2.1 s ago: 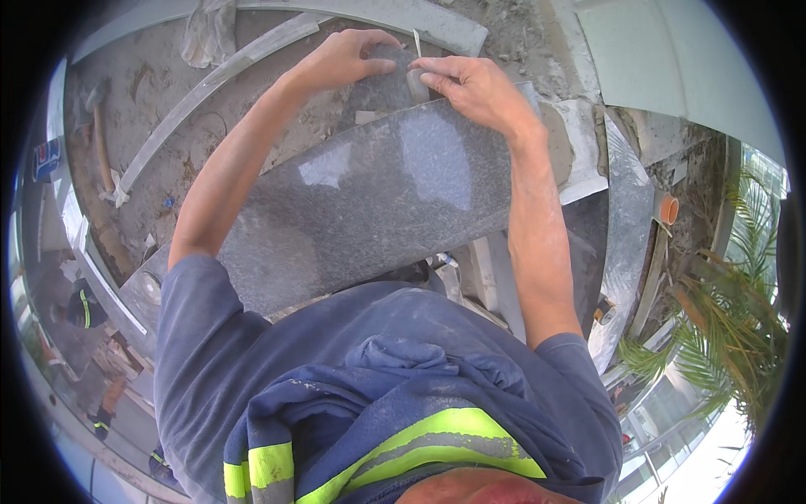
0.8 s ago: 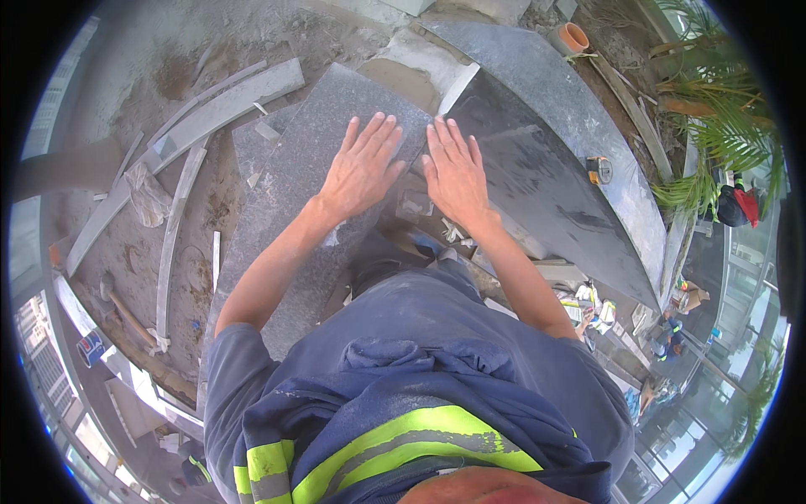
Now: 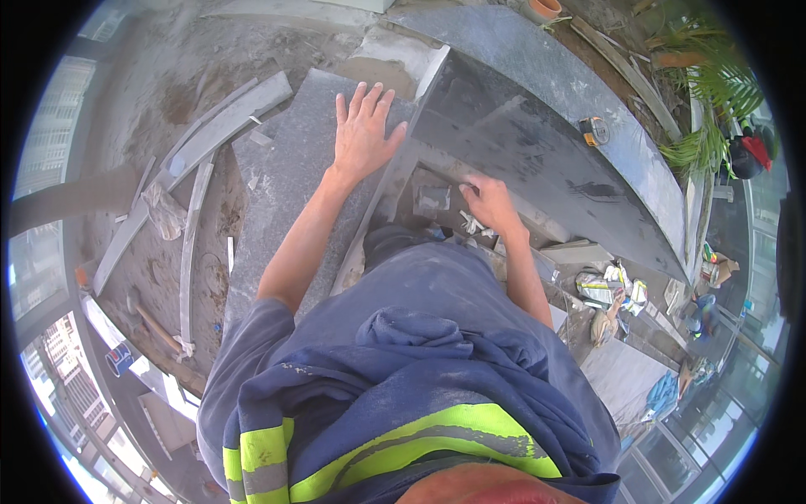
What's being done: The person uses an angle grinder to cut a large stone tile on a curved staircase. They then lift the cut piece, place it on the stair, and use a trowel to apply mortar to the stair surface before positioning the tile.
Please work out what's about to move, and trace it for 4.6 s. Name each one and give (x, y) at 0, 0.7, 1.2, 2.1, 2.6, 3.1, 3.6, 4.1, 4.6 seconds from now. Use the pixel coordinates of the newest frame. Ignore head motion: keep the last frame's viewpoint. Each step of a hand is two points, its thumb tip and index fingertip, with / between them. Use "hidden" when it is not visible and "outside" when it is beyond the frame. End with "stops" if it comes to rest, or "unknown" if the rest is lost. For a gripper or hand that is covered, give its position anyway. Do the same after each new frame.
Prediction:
left hand: (398, 124)/(385, 91) (397, 120)/(390, 91) (443, 191)/(453, 151) (377, 40)/(374, 22) (265, 39)/(246, 29) (292, 25)/(286, 13) (509, 187)/(518, 186) (600, 301)/(605, 301) (589, 351)/(587, 348)
right hand: (463, 191)/(463, 178) (447, 99)/(428, 84) (450, 133)/(449, 143) (472, 195)/(475, 205) (485, 226)/(486, 232) (497, 226)/(497, 225) (527, 274)/(523, 276) (501, 356)/(494, 353) (490, 361)/(486, 357)

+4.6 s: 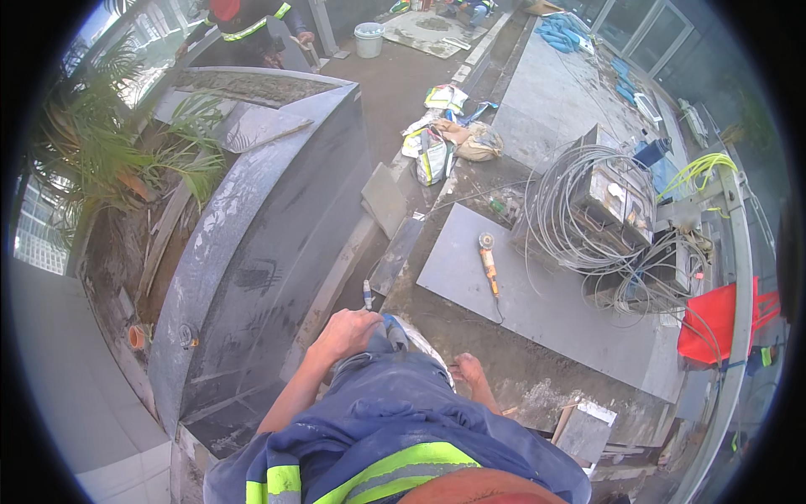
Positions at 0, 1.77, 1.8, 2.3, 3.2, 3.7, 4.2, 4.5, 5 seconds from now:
pointed steel trowel with black and yellow handle: hidden (535, 491) (535, 491) (535, 491) (535, 491) (535, 491) (552, 474) (511, 451) (443, 378)
left hand: (375, 326)/(378, 321) (444, 316)/(454, 320) (446, 312)/(457, 316) (513, 354)/(516, 358) (542, 439)/(537, 434) (549, 442)/(546, 442) (552, 444)/(548, 439) (549, 420)/(542, 419) (495, 427)/(491, 425)
right hand: (456, 357)/(452, 360) (465, 407)/(461, 403) (461, 409)/(457, 405) (406, 427)/(403, 423) (518, 420)/(516, 415) (543, 481)/(534, 484) (549, 476)/(546, 475) (518, 452)/(517, 445) (453, 383)/(455, 381)

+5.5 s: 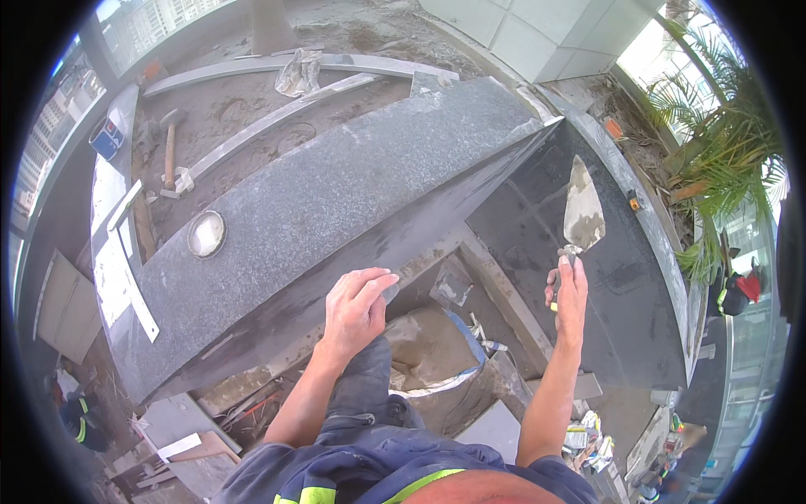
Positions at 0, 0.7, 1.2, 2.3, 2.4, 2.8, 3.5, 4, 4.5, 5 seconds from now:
pointed steel trowel with black and yellow handle: (581, 220) (520, 78) (493, 62) (404, 10) (432, 9) (446, 14) (576, 225) (537, 399) (414, 442) (413, 408)
left hand: (375, 294)/(391, 277) (330, 110)/(314, 96) (292, 67)/(279, 56) (224, 4)/outside outside outside (380, 15)/(375, 4) (574, 118)/(574, 111) (542, 258)/(548, 265) (560, 270)/(561, 274)
right hand: (565, 258)/(557, 260) (511, 84)/(521, 90) (485, 67)/(495, 68) (403, 19)/(410, 23) (432, 19)/(438, 22) (436, 27)/(443, 30) (568, 249)/(566, 262) (524, 391)/(511, 403) (407, 426)/(394, 429) (403, 395)/(395, 397)

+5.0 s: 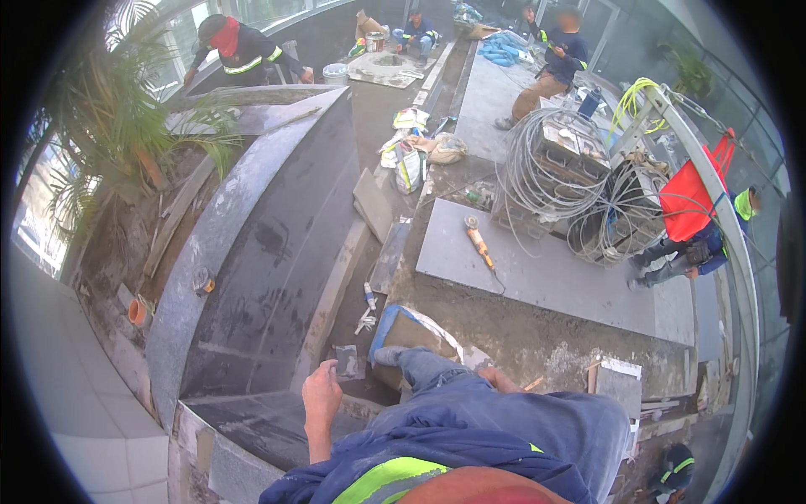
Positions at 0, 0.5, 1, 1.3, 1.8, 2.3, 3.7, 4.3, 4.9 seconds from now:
pointed steel trowel with black and yellow handle: (476, 359) (469, 369) (464, 348) (459, 349) (491, 342) (471, 326) (167, 468) outside outside
left hand: (334, 369)/(334, 362) (284, 390)/(281, 383) (298, 370)/(296, 361) (307, 374)/(306, 379) (346, 343)/(339, 344) (325, 349)/(328, 348) unknown
right hand: (472, 375)/(477, 377) (462, 372)/(465, 370) (464, 366)/(468, 367) (459, 360)/(467, 364) (491, 369)/(490, 367) (468, 348)/(469, 353) (183, 469)/(186, 457) outside outside

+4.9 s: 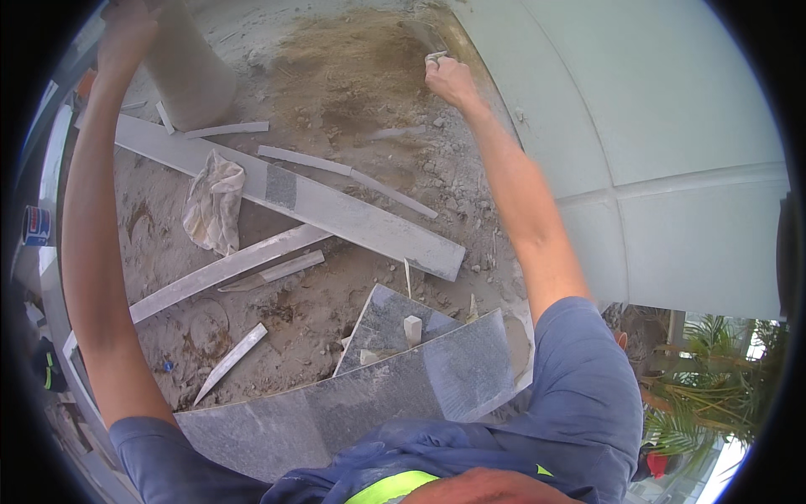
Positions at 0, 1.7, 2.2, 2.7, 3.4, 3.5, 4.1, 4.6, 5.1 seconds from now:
pointed steel trowel with black and yellow handle: (432, 42) (492, 126) (520, 177) (520, 222) (445, 33) (405, 39) (452, 62) (495, 103) (453, 130)
right hand: (445, 61)/(449, 70) (479, 144)/(479, 154) (499, 191)/(498, 199) (504, 243)/(506, 256) (427, 60)/(436, 67) (416, 62)/(421, 67) (436, 89)/(445, 92) (473, 122)/(481, 128) (463, 170)/(473, 157)

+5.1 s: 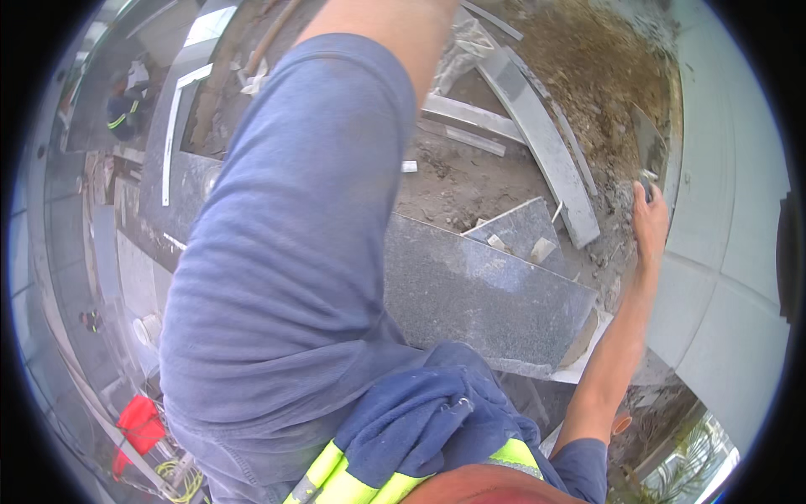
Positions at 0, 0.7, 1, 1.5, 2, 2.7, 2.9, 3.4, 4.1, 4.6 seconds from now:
pointed steel trowel with black and yellow handle: (647, 151) (677, 295) (673, 387) (594, 439) (572, 440) (602, 429) (592, 449) (284, 322) (183, 312) (223, 259)
right hand: (638, 181)/(645, 181) (641, 307)/(635, 318) (627, 382)/(616, 389) (527, 424)/(529, 422) (528, 437)/(523, 433) (586, 412)/(582, 410) (590, 406)/(588, 401) (303, 329)/(331, 317) (201, 327)/(207, 327) (227, 269)/(232, 265)

